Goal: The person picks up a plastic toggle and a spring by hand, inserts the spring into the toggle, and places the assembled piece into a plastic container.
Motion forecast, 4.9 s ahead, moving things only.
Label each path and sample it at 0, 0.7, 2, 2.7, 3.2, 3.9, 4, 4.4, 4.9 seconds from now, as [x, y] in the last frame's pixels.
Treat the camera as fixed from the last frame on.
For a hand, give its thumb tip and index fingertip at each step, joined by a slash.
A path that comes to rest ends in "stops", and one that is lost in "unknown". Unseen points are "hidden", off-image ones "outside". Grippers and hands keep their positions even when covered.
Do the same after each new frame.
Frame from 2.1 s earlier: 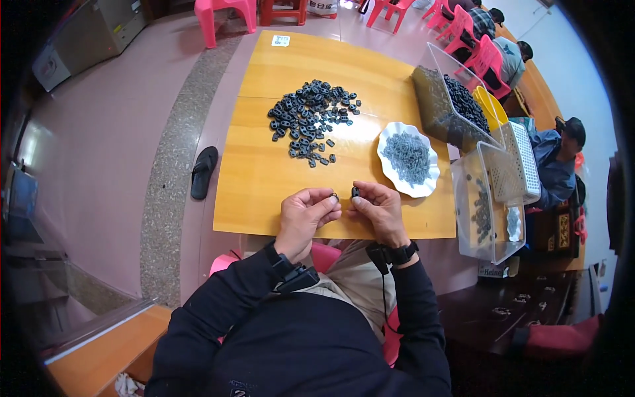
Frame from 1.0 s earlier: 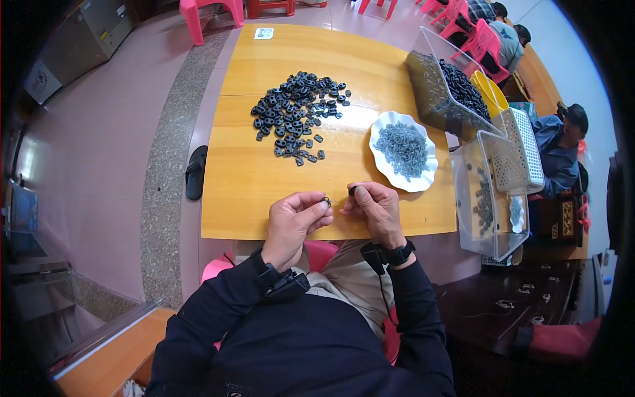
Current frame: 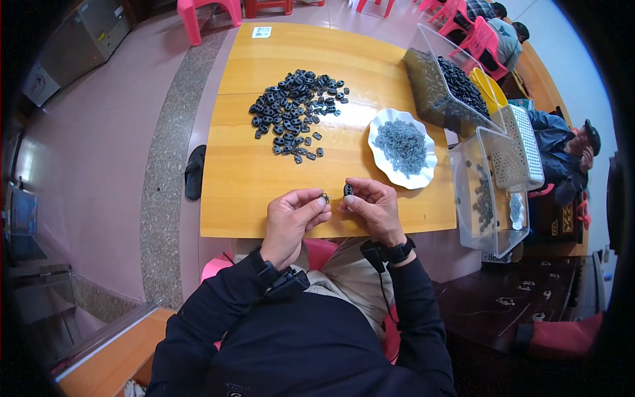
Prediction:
black oval toggle housing: [348, 190] [347, 191] [347, 193] [342, 200] [340, 202] stops
left hand: [319, 200]/[322, 193] [320, 201]/[323, 195] [325, 204]/[328, 195] [325, 203]/[328, 198] [329, 205]/[329, 200] stops
right hand: [350, 197]/[347, 181] [349, 200]/[346, 184] [348, 202]/[346, 185] [344, 210]/[341, 191] [342, 212]/[338, 194] stops

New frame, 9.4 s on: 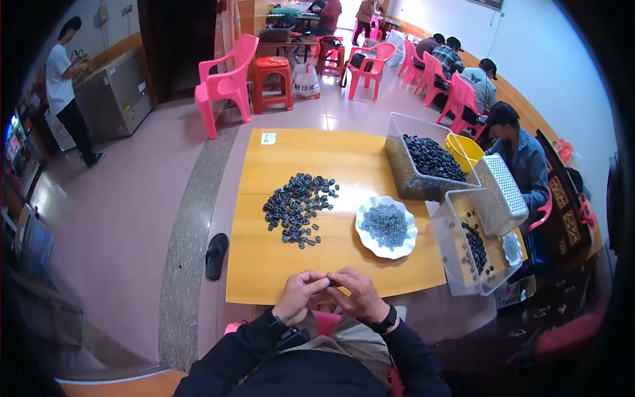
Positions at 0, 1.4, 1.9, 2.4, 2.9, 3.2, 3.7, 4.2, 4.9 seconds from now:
small black toggle plunger: [329, 206] [329, 206] [329, 206] [329, 206] hidden hidden hidden [330, 272] [333, 279]
right hand: [334, 289]/[331, 274] [346, 289]/[348, 277] [481, 249]/[493, 240] [341, 227]/[343, 224] [334, 214]/[340, 214] [338, 229]/[339, 226] [339, 243]/[341, 240] [332, 272]/[330, 271] [394, 243]/[396, 239]

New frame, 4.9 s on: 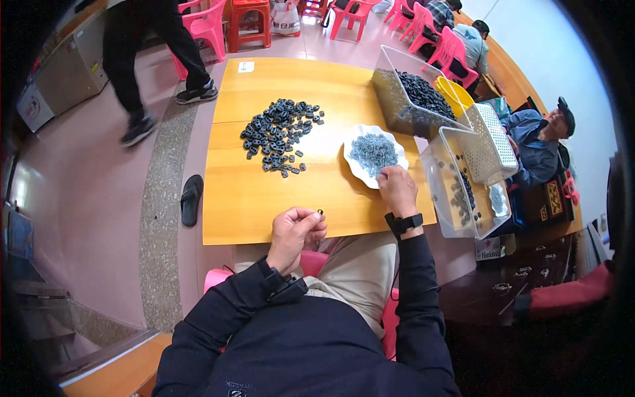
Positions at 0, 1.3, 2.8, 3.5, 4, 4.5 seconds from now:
right hand: [383, 175]/[385, 173] [382, 170]/[382, 172] [325, 217]/[327, 213] [325, 220]/[327, 215] [335, 207]/[333, 205] [329, 211]/[326, 210]

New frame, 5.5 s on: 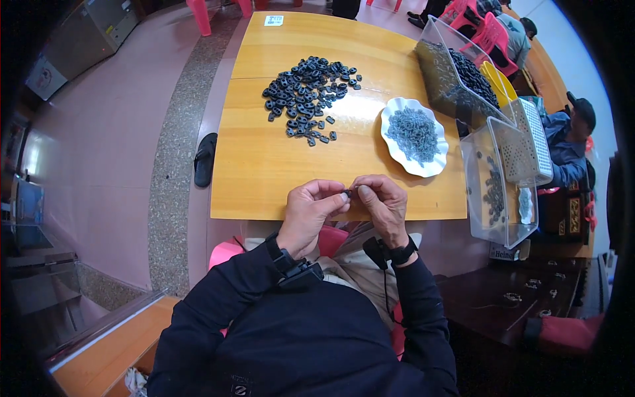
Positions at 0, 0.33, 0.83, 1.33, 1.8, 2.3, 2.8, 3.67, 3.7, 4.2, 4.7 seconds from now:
right hand: [362, 188]/[357, 184] [360, 188]/[357, 185] [356, 191]/[353, 189] [356, 191]/[353, 189] [357, 191]/[354, 190] [355, 194]/[352, 192] [356, 197]/[353, 197] [359, 194]/[356, 192] [359, 193]/[356, 192] [357, 193]/[353, 194] [354, 191]/[350, 189]

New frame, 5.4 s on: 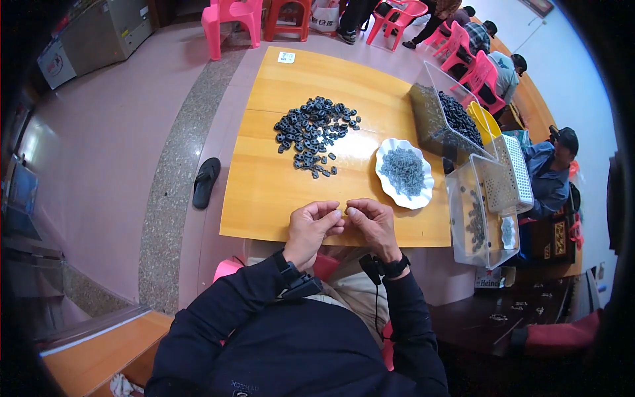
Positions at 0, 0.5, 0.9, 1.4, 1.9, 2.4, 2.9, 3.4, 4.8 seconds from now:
black oval toggle housing: hidden hidden hidden [346, 150] [348, 170] [354, 190] [353, 201] [356, 203] [352, 210]
right hand: [351, 211]/[347, 205] [351, 184]/[349, 180] [348, 143]/[347, 137] [347, 154]/[350, 152] [348, 172]/[353, 169] [356, 197]/[353, 185] [356, 208]/[353, 194] [358, 210]/[354, 196] [353, 218]/[350, 203]

